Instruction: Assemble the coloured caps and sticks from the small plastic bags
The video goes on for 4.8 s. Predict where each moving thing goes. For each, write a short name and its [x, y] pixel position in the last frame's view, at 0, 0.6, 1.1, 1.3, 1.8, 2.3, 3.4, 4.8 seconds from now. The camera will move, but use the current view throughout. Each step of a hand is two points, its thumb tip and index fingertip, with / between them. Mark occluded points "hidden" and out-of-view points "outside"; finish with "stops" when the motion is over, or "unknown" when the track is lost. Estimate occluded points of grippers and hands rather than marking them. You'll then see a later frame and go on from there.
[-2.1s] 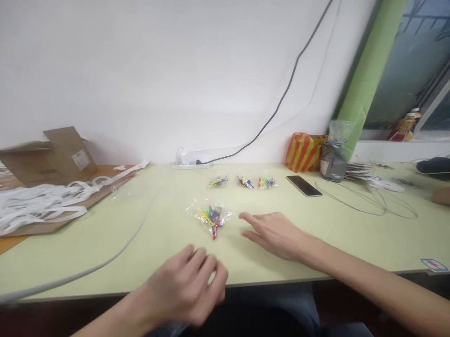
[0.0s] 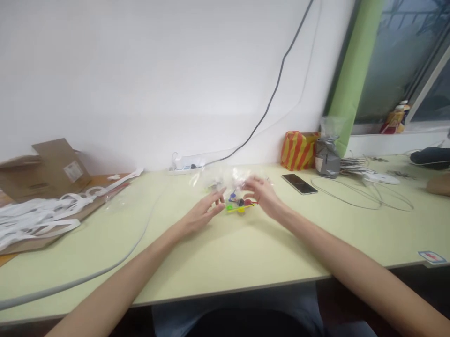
clear plastic bag: [219, 178] [186, 174] hidden hidden hidden hidden hidden hidden
yellow stick: [239, 211] [239, 211] [239, 211] [239, 211] [234, 213] [238, 203] [230, 200] [237, 214]
yellow cap: [241, 210] [241, 210] [241, 210] [241, 210] [239, 207] [237, 204] [229, 199] hidden
left hand: [224, 203]/[228, 200] [191, 186]/[178, 177] [193, 195]/[194, 187] [197, 198]/[198, 191] [227, 206]/[232, 185] [233, 210]/[232, 199] [228, 205]/[232, 198] [212, 197]/[215, 199]
right hand: [245, 180]/[249, 183] [244, 187]/[247, 190] [249, 188]/[242, 182] [238, 199]/[236, 196] [238, 216]/[241, 214] [232, 198]/[240, 201] [228, 206]/[224, 206] [224, 208]/[228, 210]

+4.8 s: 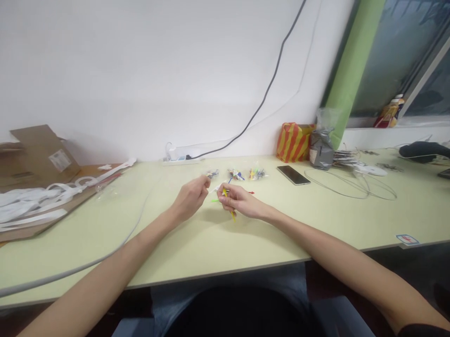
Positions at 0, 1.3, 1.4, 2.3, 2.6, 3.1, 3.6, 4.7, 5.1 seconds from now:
yellow stick: [229, 203] hidden hidden hidden hidden hidden [219, 208] [225, 202] [225, 203]
yellow cap: hidden [193, 192] [190, 193] [194, 196] [196, 197] hidden hidden [207, 199] [211, 199]
blue stick with cap: [227, 185] [227, 185] [227, 185] [226, 189] [231, 189] [242, 172] stops
left hand: [205, 187]/[208, 190] [196, 199]/[195, 196] [196, 199]/[195, 196] [217, 201]/[223, 193] [228, 205]/[236, 202] [205, 191]/[208, 190] [216, 205]/[217, 204] [209, 201]/[210, 200] [212, 202]/[213, 202]
right hand: [217, 198]/[221, 199] [230, 200]/[221, 191] [230, 200]/[220, 191] [227, 189]/[220, 178] [228, 184]/[219, 174] [240, 181]/[231, 175] [231, 190]/[229, 190] [227, 199]/[220, 197] [224, 200]/[227, 203]

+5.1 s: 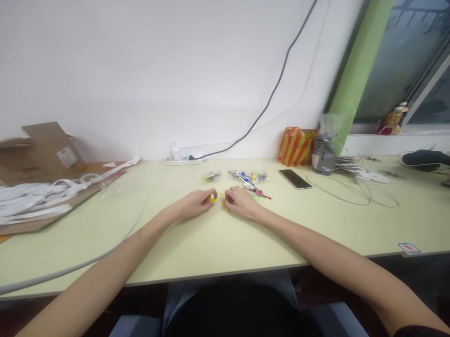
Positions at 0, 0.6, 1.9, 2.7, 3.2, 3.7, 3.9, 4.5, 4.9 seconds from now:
yellow stick: [226, 204] [222, 201] hidden hidden hidden hidden hidden hidden [213, 205]
green stick: [224, 200] [224, 200] [224, 200] [231, 200] [218, 198] [223, 195] [224, 194] [230, 202] [231, 207]
green cap: [226, 200] [226, 200] [226, 200] [229, 195] [220, 194] [221, 195] [223, 196] [221, 200] [216, 187]
left hand: [215, 203]/[215, 203] [214, 204]/[216, 203] [219, 206]/[228, 197] [226, 202]/[228, 182] [221, 197]/[218, 202] [222, 199]/[223, 198] [225, 201]/[223, 200] [223, 202]/[222, 205] [217, 191]/[219, 188]
right hand: [226, 201]/[229, 204] [226, 203]/[228, 206] [256, 182]/[250, 185] [228, 195]/[229, 195] [224, 187]/[226, 195] [225, 192]/[229, 195] [225, 192]/[230, 195] [223, 198]/[228, 199] [223, 199]/[231, 204]

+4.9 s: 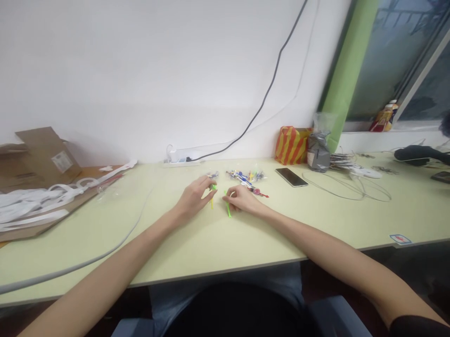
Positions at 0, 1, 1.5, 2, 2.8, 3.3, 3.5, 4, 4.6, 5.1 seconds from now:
green stick: [229, 206] [213, 199] stops
green cap: [213, 187] [211, 189] [216, 196] [223, 195] [222, 197] stops
white stick: [246, 186] [246, 186] [246, 186] [246, 186] [246, 186] [246, 186] [246, 184] [248, 181] [222, 191] [221, 192]
left hand: [215, 191]/[216, 188] [215, 193]/[214, 188] [224, 204]/[216, 199] [208, 191]/[212, 191] [215, 201]/[223, 201] [212, 200]/[222, 200] [212, 201]/[224, 200] [219, 203]/[227, 195] [220, 193]/[221, 194] [224, 199]/[220, 200]
right hand: [221, 199]/[229, 204] [228, 198]/[217, 191] [220, 196]/[220, 199] [226, 196]/[225, 197] [248, 185]/[249, 185] [251, 186]/[248, 184] [252, 186]/[249, 183] [246, 180]/[244, 183] [224, 191]/[226, 194] [220, 189]/[225, 191]

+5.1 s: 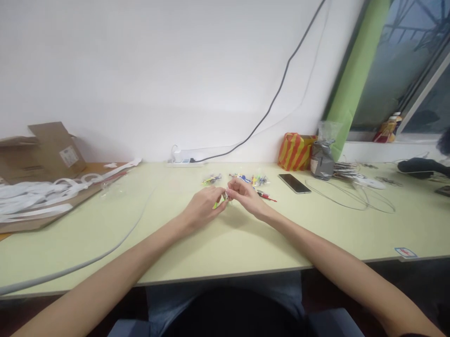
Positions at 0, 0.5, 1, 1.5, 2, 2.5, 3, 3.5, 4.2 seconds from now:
white stick: [226, 195] [229, 204] [217, 199] stops
white cap: [225, 195] [219, 194] [205, 188] [202, 188] [198, 186] [206, 193] hidden hidden hidden
black stick: [262, 194] [262, 194] [262, 194] [262, 194] [262, 194] [256, 191] [246, 182] [229, 192] [233, 195]
black cap: [261, 193] [261, 193] [261, 193] [261, 193] [261, 193] [252, 187] [243, 180] [226, 192] [227, 199]
left hand: [228, 201]/[224, 202] [219, 194]/[217, 200] [211, 188]/[208, 192] [206, 189]/[205, 187] [204, 187]/[204, 187] [209, 192]/[211, 193] [215, 190]/[219, 186] [227, 198]/[224, 195] [223, 201]/[225, 204]
right hand: [225, 191]/[230, 194] [225, 195]/[229, 199] [217, 196]/[221, 201] [238, 189]/[240, 197] [264, 174]/[264, 179] [255, 193]/[254, 192] [241, 176]/[242, 179] [224, 188]/[227, 191] [230, 194]/[234, 194]

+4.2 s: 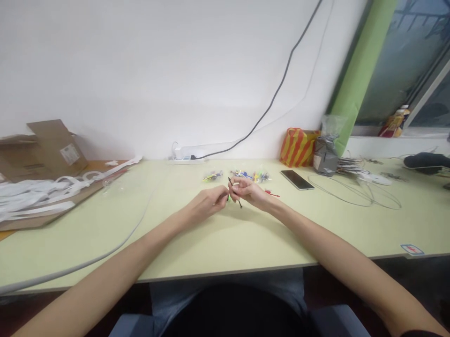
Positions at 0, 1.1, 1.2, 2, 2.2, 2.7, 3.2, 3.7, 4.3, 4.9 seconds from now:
black stick: [235, 192] [224, 205] [224, 205] [220, 200] stops
black cap: [228, 196] [206, 203] [205, 204] [210, 207] stops
red stick: [271, 194] [271, 194] [271, 194] [271, 194] [268, 194] [260, 194] [245, 192] [234, 190] [232, 197] [229, 204]
red cap: [268, 192] [268, 192] [268, 192] [268, 192] [266, 192] [261, 193] [248, 191] [236, 197] [230, 197] [226, 195]
left hand: [225, 197]/[227, 200] [210, 211]/[208, 208] [209, 213]/[209, 209] [214, 213]/[204, 208] [213, 212]/[203, 207] [215, 198]/[203, 202] [219, 200]/[208, 205] [232, 204]/[224, 204] [234, 203]/[227, 202] [229, 198]/[227, 202]
right hand: [231, 190]/[235, 191] [228, 202]/[224, 204] [228, 202]/[224, 205] [220, 195]/[220, 198] [233, 185]/[231, 188] [266, 192]/[267, 194] [243, 196]/[246, 195] [230, 183]/[228, 198] [227, 196]/[233, 197] [227, 196]/[232, 201]

